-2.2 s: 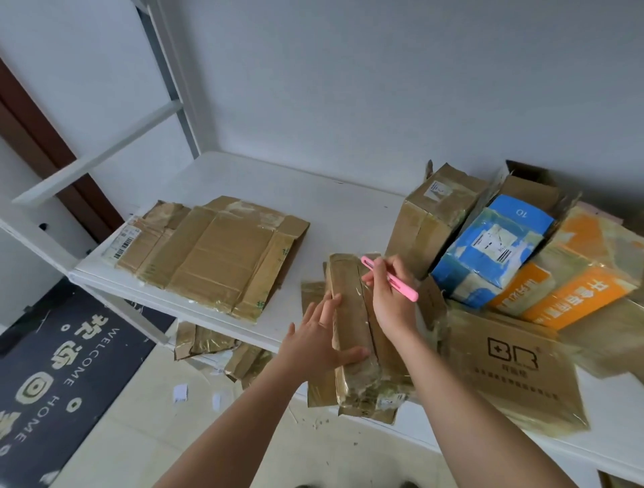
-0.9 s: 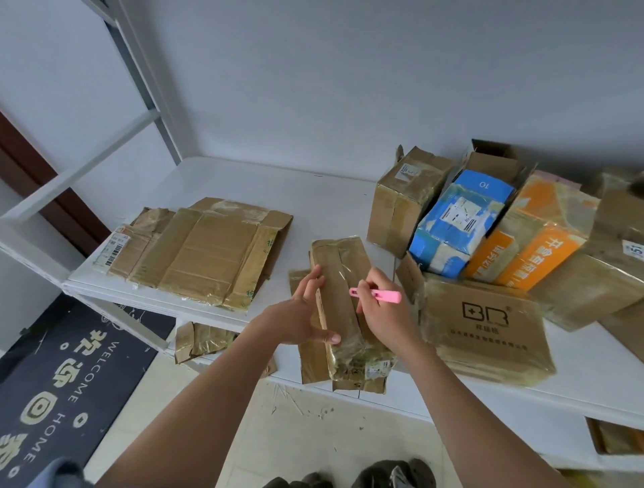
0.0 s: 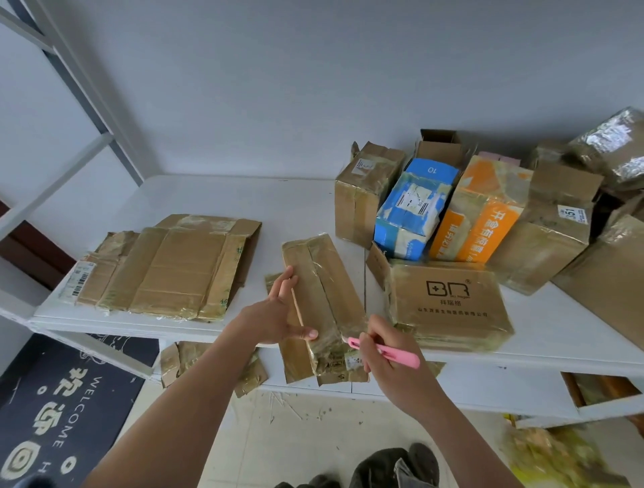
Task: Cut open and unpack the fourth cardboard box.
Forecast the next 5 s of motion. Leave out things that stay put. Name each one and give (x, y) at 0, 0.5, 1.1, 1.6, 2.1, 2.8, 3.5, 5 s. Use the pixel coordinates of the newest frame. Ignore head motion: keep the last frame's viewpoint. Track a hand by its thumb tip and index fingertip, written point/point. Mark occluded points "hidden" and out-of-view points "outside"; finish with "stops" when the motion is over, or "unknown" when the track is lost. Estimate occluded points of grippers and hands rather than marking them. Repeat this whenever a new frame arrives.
taped brown HUYO cardboard box: (324, 304) (335, 298) (338, 294) (344, 294) (339, 293) (320, 295) stops
pink utility knife: (383, 351) (418, 318) (407, 317) (464, 316) (387, 320) (393, 289) (410, 311) (426, 306)
brown cardboard box with BR logo: (446, 302) (446, 302) (454, 298) (508, 293) stops
left hand: (316, 334)/(292, 272) (321, 343)/(335, 274) (330, 327)/(349, 270) (344, 320)/(353, 268) (356, 317)/(351, 269) (339, 290)/(334, 262) (345, 293)/(344, 275) (350, 297)/(347, 263)
right hand: (362, 333)/(371, 351) (400, 297)/(390, 301) (390, 304)/(398, 299) (457, 311)/(457, 302) (345, 329)/(383, 300) (371, 312)/(383, 278) (384, 298)/(392, 299) (399, 290)/(395, 288)

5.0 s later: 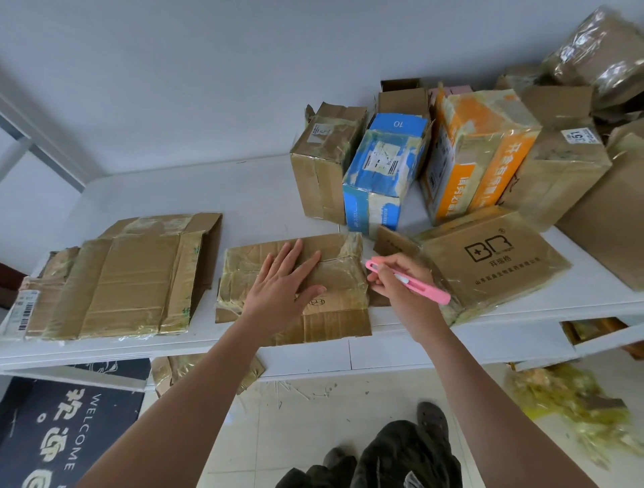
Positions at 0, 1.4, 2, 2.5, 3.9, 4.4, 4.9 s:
taped brown HUYO cardboard box: (294, 285) (294, 289) (298, 282) (292, 284) (290, 295) stops
pink utility knife: (408, 281) (381, 265) (399, 262) (380, 271) (396, 261) (403, 261) (400, 265)
left hand: (323, 285)/(316, 247) (273, 291)/(276, 256) (286, 277)/(277, 245) (319, 292)/(282, 255) (320, 313)/(293, 249) stops
right hand: (376, 268)/(371, 266) (360, 249)/(359, 251) (378, 242)/(375, 238) (362, 250)/(358, 246) (367, 249)/(361, 249) stops

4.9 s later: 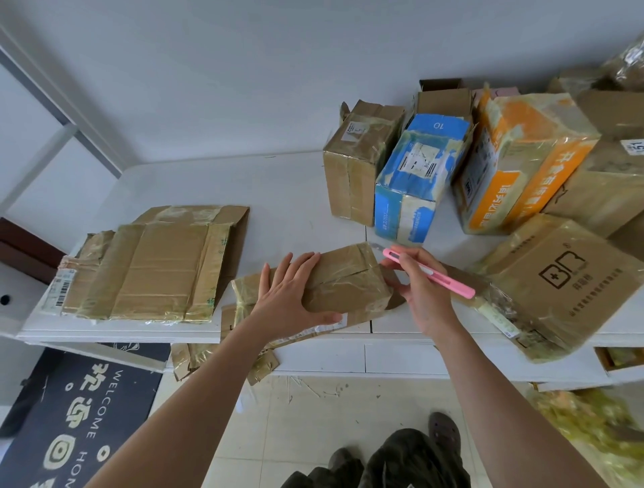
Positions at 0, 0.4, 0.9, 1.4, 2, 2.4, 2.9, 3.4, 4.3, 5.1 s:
taped brown HUYO cardboard box: (310, 294) (310, 295) (311, 296) (306, 292) (277, 312) (284, 313) (286, 309) (288, 309) (299, 297) (301, 297)
pink utility knife: (429, 273) (427, 270) (448, 299) (469, 318) (378, 308) (377, 283) (377, 283) (377, 283) (377, 283) (400, 256)
left hand: (342, 315)/(320, 249) (341, 314)/(319, 249) (342, 314)/(317, 249) (344, 298)/(304, 244) (291, 266)/(246, 264) (275, 273)/(254, 281) (272, 292)/(259, 288) (267, 292)/(256, 288) (281, 278)/(259, 279) (300, 279)/(324, 240)
right hand: (399, 256)/(390, 253) (395, 257)/(386, 255) (411, 288)/(402, 287) (426, 305)/(422, 305) (400, 293)/(395, 285) (318, 282)/(320, 266) (275, 299)/(301, 264) (283, 302)/(300, 267) (342, 275)/(340, 260) (406, 270)/(414, 267)

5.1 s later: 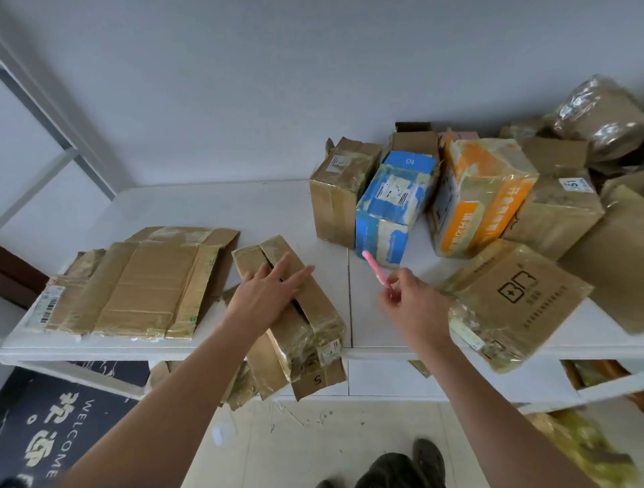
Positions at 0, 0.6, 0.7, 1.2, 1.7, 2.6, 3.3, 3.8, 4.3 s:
taped brown HUYO cardboard box: (289, 312) (315, 309) (315, 307) stops
pink utility knife: (379, 274) (429, 330) (425, 335) (419, 335) (412, 346) (408, 344) (423, 350) (420, 326) (424, 346)
left hand: (288, 295)/(311, 258) (302, 288)/(315, 255) (307, 291)/(316, 273) (340, 281)/(334, 276) (335, 280)/(333, 274) (337, 277)/(332, 275) (334, 281)/(331, 274) (359, 274)/(356, 267) (357, 265)/(354, 268)
right hand: (385, 287)/(392, 284) (405, 303)/(407, 309) (398, 305)/(398, 308) (397, 308)/(396, 305) (388, 320)/(386, 319) (384, 317)/(384, 319) (393, 325)/(391, 329) (400, 299)/(399, 299) (394, 321)/(391, 323)

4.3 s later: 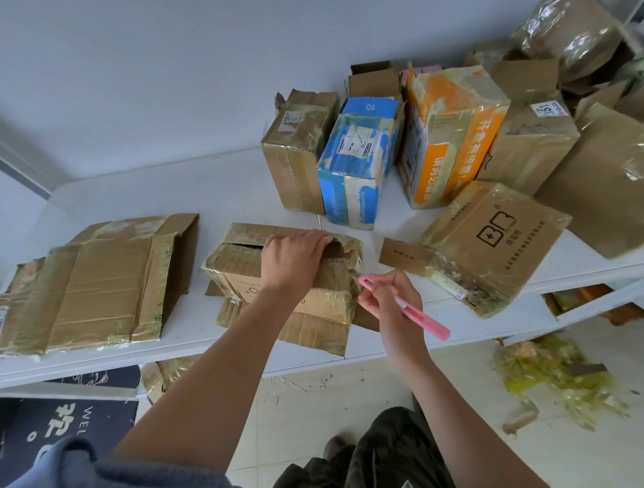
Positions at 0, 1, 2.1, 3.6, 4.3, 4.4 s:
taped brown HUYO cardboard box: (286, 279) (274, 280) (273, 285) (263, 305) (260, 294) (257, 280)
pink utility knife: (404, 307) (393, 297) (426, 298) (311, 293) stops
left hand: (325, 232)/(323, 236) (323, 282)/(313, 253) (305, 308)/(312, 262) (238, 302)/(210, 291) (225, 297)/(201, 271) (223, 284)/(201, 251)
right hand: (371, 285)/(368, 288) (355, 274)/(354, 276) (385, 276)/(382, 280) (263, 286)/(260, 255) (253, 276)/(244, 215) (231, 241)/(243, 178)

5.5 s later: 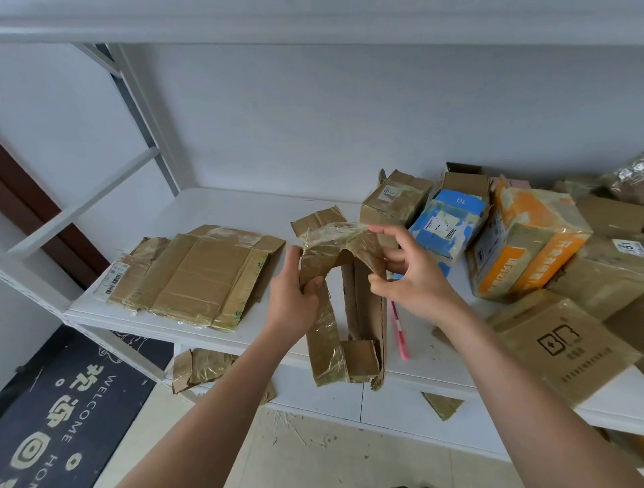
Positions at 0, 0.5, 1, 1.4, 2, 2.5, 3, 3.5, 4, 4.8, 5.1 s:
taped brown HUYO cardboard box: (340, 300) (340, 298) (352, 296) (362, 317) (334, 269) (318, 267) (244, 268) (215, 260) (217, 283) (222, 285) (219, 280)
left hand: (311, 281)/(312, 262) (309, 262)/(290, 238) (305, 263)/(310, 271) (338, 255)/(345, 251) (298, 280)/(223, 235) (210, 269)/(230, 262) (179, 295)/(193, 289) (192, 301)/(201, 299) (198, 309)/(179, 275) (203, 315)/(185, 282) (196, 317)/(189, 294)
right hand: (370, 281)/(366, 230) (370, 264)/(370, 269) (404, 260)/(403, 246) (386, 275)/(395, 221) (409, 217)/(414, 245) (391, 230)/(400, 249) (362, 268)/(335, 225) (235, 265)/(284, 242) (240, 285)/(250, 262) (240, 291)/(257, 242) (263, 282)/(267, 247)

